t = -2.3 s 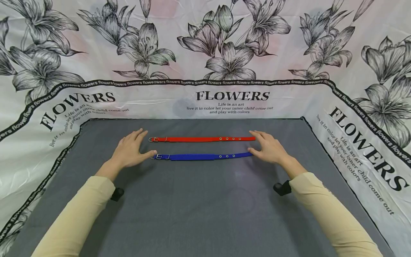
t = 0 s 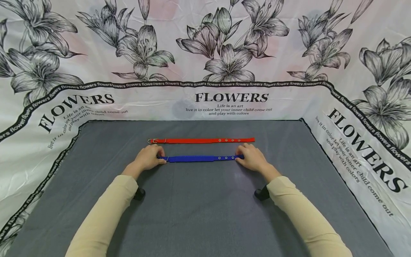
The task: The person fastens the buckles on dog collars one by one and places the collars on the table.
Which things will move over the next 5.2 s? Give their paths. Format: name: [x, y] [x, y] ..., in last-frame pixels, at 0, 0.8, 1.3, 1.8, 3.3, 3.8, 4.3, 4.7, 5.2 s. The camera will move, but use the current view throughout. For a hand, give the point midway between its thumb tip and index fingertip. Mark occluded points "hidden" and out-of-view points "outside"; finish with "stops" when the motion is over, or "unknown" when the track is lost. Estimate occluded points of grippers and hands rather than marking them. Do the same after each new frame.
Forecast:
blue dog collar: [200, 158] [201, 155] [200, 150] [200, 148] [198, 164] [200, 170] [201, 166] stops
left hand: [168, 159] [168, 158] [164, 152] [162, 146] [179, 135] [187, 135] [196, 138] [201, 142] [203, 145]
right hand: [240, 157] [242, 154] [243, 151] [242, 148] [225, 139] [221, 137] [214, 143] [211, 144] [208, 145]

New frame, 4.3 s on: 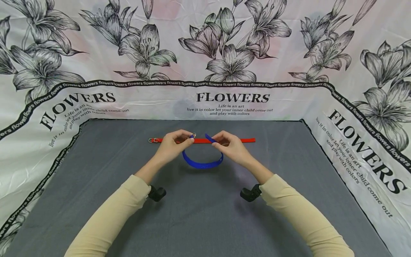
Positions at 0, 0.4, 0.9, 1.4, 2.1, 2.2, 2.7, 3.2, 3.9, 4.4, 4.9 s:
left hand: [197, 138] [202, 141] [204, 145] [204, 144] [203, 140] [203, 140] [203, 140] [200, 136] [203, 139] [205, 146] [203, 141]
right hand: [215, 142] [212, 144] [210, 145] [210, 145] [210, 143] [209, 143] [206, 143] [208, 141] stops

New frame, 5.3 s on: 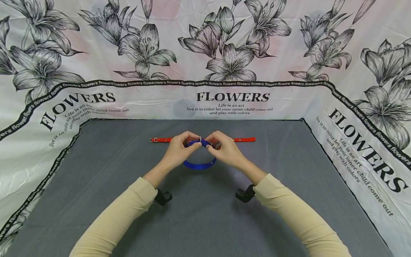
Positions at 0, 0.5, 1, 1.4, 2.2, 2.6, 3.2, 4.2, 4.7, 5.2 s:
left hand: [204, 142] [205, 140] [200, 136] [195, 132] [200, 134] [194, 127] [196, 129] [203, 137] [206, 141] [205, 141]

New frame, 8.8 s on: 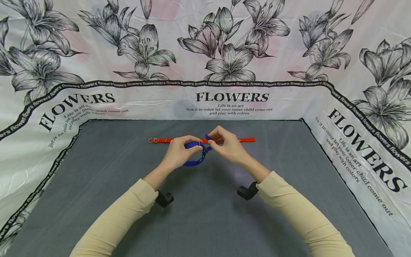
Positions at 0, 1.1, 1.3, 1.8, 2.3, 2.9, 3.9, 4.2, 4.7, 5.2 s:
left hand: [205, 144] [205, 147] [204, 147] [205, 148] [204, 148] [205, 148] [204, 145] [200, 140] [197, 138] [191, 144]
right hand: [212, 140] [209, 146] stops

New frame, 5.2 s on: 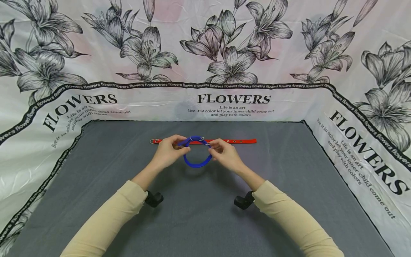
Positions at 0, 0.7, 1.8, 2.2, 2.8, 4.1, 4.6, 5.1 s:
blue dog collar: [196, 165] [180, 171] [157, 179] stops
left hand: [193, 145] [175, 150] [153, 159] [149, 159] [145, 154] [166, 134] [169, 137] [172, 142]
right hand: [212, 147] [195, 153] [173, 161] [170, 161] [182, 152] [233, 138] [240, 139] [244, 141]

